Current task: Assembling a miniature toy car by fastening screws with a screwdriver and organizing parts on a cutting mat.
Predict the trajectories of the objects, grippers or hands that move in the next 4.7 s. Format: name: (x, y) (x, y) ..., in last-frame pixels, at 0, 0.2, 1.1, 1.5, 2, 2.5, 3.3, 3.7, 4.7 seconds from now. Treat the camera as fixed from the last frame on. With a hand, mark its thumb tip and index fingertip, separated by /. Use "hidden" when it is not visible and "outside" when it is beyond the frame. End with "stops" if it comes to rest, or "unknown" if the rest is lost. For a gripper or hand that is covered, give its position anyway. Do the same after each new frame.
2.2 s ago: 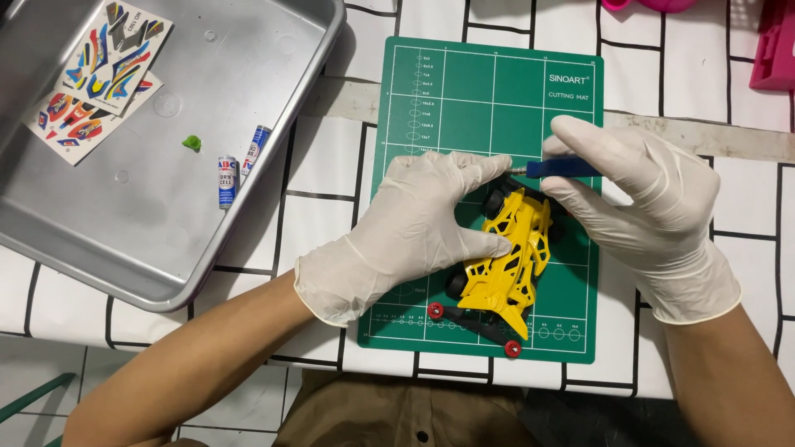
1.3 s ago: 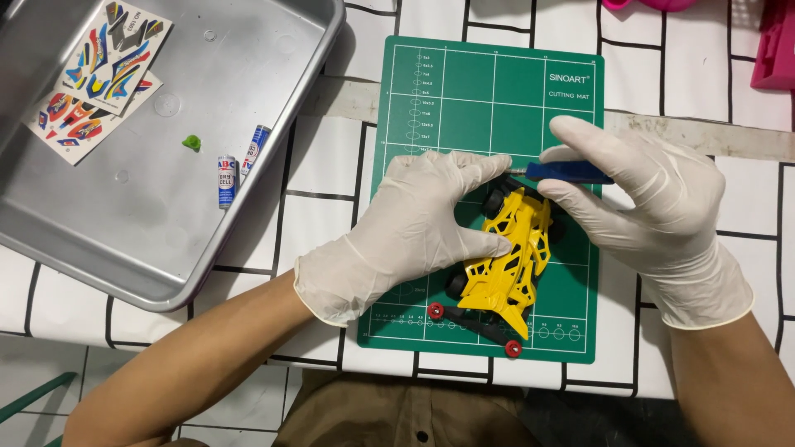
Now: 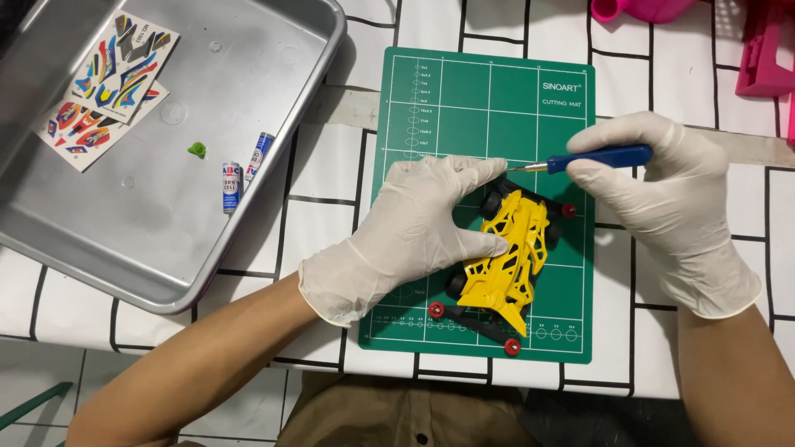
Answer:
blue-handled screwdriver: (584, 160) (624, 119) (689, 104) (682, 102) (733, 134) stops
yellow toy car: (507, 261) (507, 261) (507, 261) (507, 261) (505, 259) (489, 247) (438, 213) stops
left hand: (504, 249)/(505, 164) (503, 249)/(504, 164) (498, 242)/(482, 165) (498, 235)/(454, 219) (502, 292)/(449, 255) (487, 277)/(434, 253) (443, 238)/(387, 216) (442, 238)/(391, 214) (446, 231)/(392, 215)
right hand: (568, 163)/(581, 143) (616, 117)/(628, 96) (687, 105)/(691, 98) (701, 86)/(704, 71) (681, 77)/(679, 78) (679, 82)/(667, 81) outside outside (652, 91)/(616, 56)

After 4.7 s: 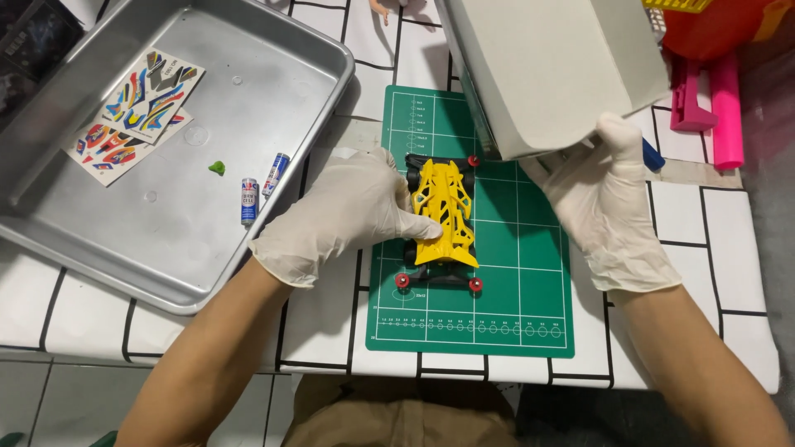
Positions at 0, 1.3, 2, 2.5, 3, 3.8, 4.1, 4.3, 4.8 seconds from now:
yellow toy car: (442, 219) (454, 220) (454, 220) (454, 220) (452, 217) (454, 204) (451, 198) (460, 176) (442, 121)
open cardboard box: (553, 56) (534, 76) (538, 82) (532, 80) (579, 71) (558, 69) (554, 72) (519, 88) (462, 135)
left hand: (443, 236)/(394, 225) (481, 167)/(409, 55) (483, 175)/(424, 57) (492, 168)/(429, 50) (462, 214)/(408, 119) (459, 223)/(422, 108) (452, 218)/(421, 101) (452, 191)/(416, 79) (429, 130)/(363, 25)
right hand: (604, 116)/(575, 93) (565, 184)/(563, 115) (529, 196)/(546, 122) (575, 167)/(582, 109) (590, 158)/(633, 93) (570, 153)/(659, 86) (570, 154)/(648, 89) (561, 160)/(611, 105) (527, 210)/(528, 160)

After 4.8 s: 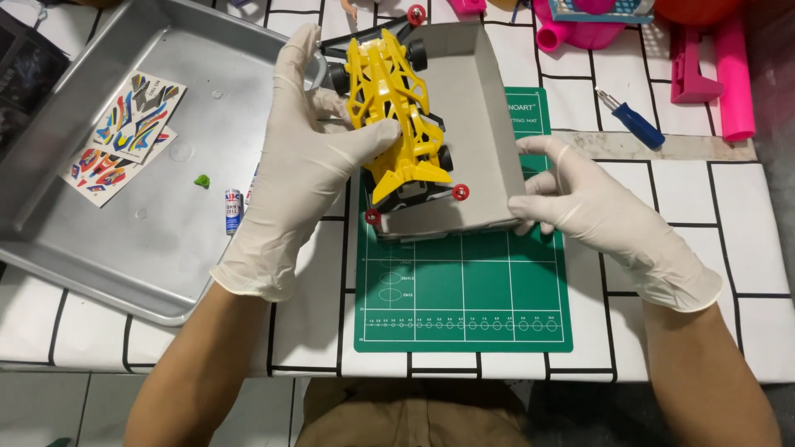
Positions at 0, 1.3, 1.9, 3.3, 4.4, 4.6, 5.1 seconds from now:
yellow toy car: (396, 120) (455, 139) stops
open cardboard box: (441, 130) (437, 173) stops
red and black sticker sheet: (112, 166) (112, 166) hidden (138, 161) (351, 167) (432, 215) (450, 242)
blue and yellow sticker sheet: (138, 115) (138, 115) hidden (140, 113) (181, 116) stops
left hand: (389, 130)/(315, 29) (450, 138)/(406, 55) (280, 92)/(252, 45) (153, 192)/(92, 120) (319, 150)/(338, 140) (420, 187)/(426, 182) (416, 216)/(441, 208)
right hand: (512, 202)/(513, 150) (513, 246)/(507, 149) (527, 195)/(514, 153) (518, 198)/(505, 164) stops

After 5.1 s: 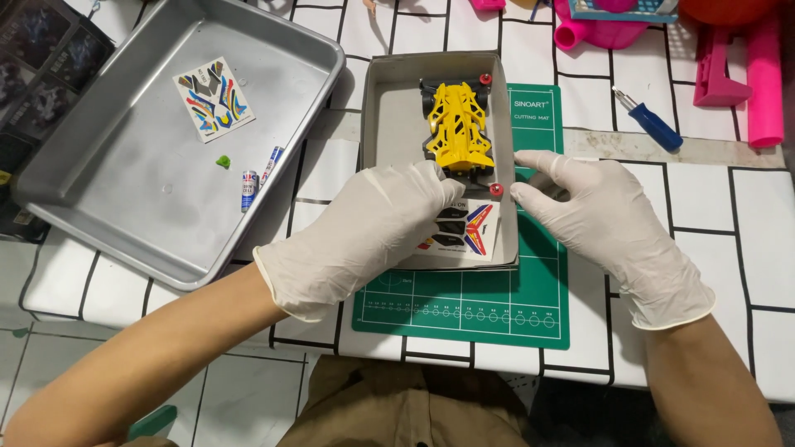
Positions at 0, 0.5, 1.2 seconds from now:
left hand: (420, 203)/(445, 197) (369, 123)/(336, 64) (383, 113)/(366, 79)
right hand: (519, 192)/(514, 160) (522, 159)/(539, 100) (549, 136)/(550, 81)

